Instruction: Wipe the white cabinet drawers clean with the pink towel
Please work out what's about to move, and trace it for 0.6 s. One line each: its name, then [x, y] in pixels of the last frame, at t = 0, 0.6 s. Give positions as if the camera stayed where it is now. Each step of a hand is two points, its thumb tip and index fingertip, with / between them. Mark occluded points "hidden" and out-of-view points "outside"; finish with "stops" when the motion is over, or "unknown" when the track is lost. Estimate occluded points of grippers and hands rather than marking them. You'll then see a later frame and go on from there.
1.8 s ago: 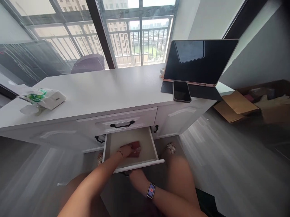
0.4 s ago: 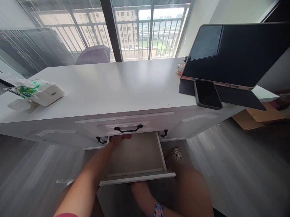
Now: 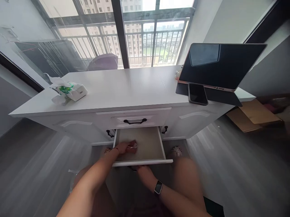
right hand: [139, 171]/[135, 168] [164, 165]/[161, 160]

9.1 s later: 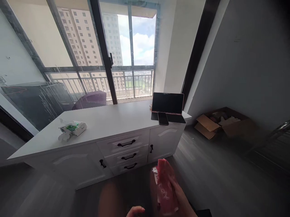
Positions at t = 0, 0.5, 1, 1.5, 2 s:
pink towel: [166, 187] [159, 183] [166, 190] [175, 196] [179, 198]
white drawer with black handle: [126, 143] [126, 143] [126, 143] [125, 143] [127, 158]
right hand: [165, 176]/[161, 175] [162, 180]/[156, 182] [170, 189]/[165, 188] [178, 190]/[176, 187] [178, 191]/[177, 189]

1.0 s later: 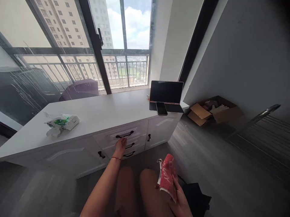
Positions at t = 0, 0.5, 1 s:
pink towel: [167, 177] [175, 181] [179, 182]
white drawer with black handle: [124, 133] [124, 136] [126, 150]
left hand: [123, 139]/[122, 139] [122, 138]/[121, 139] [125, 153]/[123, 157]
right hand: [171, 176]/[166, 174] [178, 176]/[176, 173] [178, 177]/[177, 175]

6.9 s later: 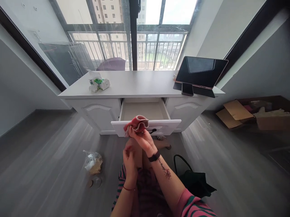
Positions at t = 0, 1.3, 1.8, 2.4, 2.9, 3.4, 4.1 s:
pink towel: [137, 124] hidden [172, 155] [167, 159] [153, 172] [145, 176] [157, 173]
white drawer with black handle: [148, 127] [144, 107] stops
left hand: [133, 149]/[131, 147] [143, 111]/[139, 112] [142, 107]/[139, 107] [156, 152]/[155, 148] [146, 172]/[144, 166] [137, 177]/[140, 168] [150, 167]/[144, 156]

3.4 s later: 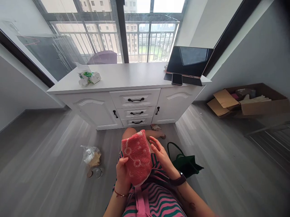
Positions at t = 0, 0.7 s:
pink towel: [137, 157] [148, 154]
left hand: [129, 159]/[132, 152] [141, 150]/[136, 142]

